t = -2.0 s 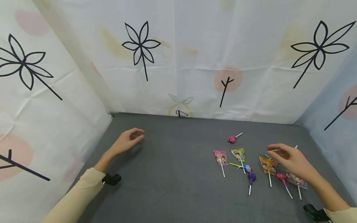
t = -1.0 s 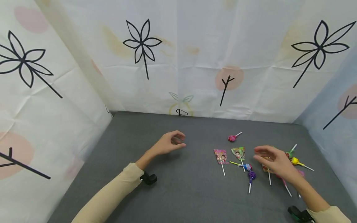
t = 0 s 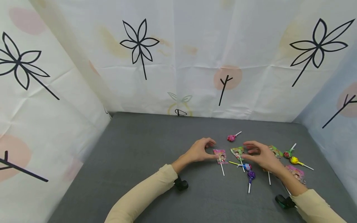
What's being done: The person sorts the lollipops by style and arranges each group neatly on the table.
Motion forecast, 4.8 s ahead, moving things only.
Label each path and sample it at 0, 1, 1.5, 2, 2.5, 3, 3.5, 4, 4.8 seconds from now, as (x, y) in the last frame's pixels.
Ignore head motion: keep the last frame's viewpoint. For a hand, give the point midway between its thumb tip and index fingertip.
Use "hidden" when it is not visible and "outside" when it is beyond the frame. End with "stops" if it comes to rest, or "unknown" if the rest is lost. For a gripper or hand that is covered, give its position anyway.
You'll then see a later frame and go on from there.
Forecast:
pink flat-wrapped lollipop: (220, 158) (220, 157) (221, 157) (220, 157) (220, 157) (222, 157) (221, 156) (218, 153) (195, 147)
left hand: (217, 152) (223, 157) (222, 157) (222, 156) (222, 157) (224, 155) (223, 153) (219, 149) (195, 142)
right hand: (243, 151) (239, 150) (238, 152) stops

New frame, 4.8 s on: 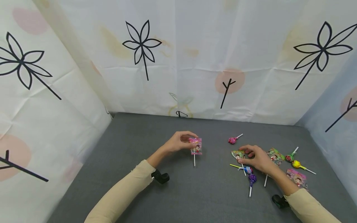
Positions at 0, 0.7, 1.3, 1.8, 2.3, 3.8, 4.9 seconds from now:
pink flat-wrapped lollipop: (196, 148) (183, 140) (179, 133) stops
left hand: (196, 143) (182, 135) (179, 128) (176, 126) (177, 125) (177, 129) (177, 130)

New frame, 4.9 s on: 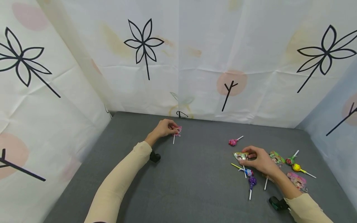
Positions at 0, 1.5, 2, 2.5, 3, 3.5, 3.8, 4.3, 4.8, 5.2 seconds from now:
green flat-wrapped lollipop: (241, 157) (245, 149) (241, 147) (235, 147) (230, 148) (223, 147) (219, 145) (210, 141) (202, 136) (198, 135)
right hand: (240, 159) (248, 146) (244, 145) (239, 146) (234, 146) (226, 145) (222, 143) (213, 138) (204, 134) (200, 133)

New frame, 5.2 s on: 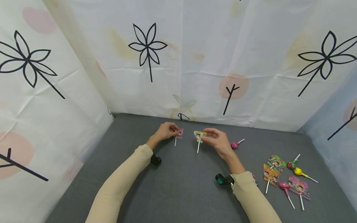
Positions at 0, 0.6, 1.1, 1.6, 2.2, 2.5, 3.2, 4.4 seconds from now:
green flat-wrapped lollipop: (200, 137) (193, 135) (190, 134) stops
right hand: (202, 135) (196, 132) (192, 131) (190, 131) (189, 131) (190, 130) (189, 131) (199, 127)

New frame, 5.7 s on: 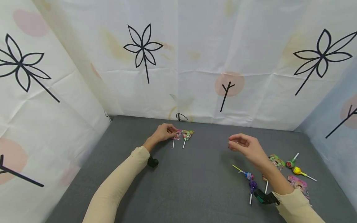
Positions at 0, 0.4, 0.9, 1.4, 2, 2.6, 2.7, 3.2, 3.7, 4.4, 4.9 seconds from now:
right hand: (229, 143) (242, 147) (257, 152) (272, 158) (275, 170) (272, 174) (272, 175) (270, 176) (269, 177) (269, 176) (267, 171)

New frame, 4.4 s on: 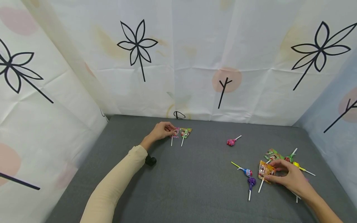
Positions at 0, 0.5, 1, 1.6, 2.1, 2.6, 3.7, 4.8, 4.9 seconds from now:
orange flat-wrapped lollipop: (266, 172) (263, 169) (263, 159) (248, 148) (236, 144) (228, 142) (208, 134) (199, 136) (199, 136)
right hand: (267, 172) (265, 168) (264, 155) (250, 144) (239, 139) (231, 138) (210, 130) (200, 132) (199, 132)

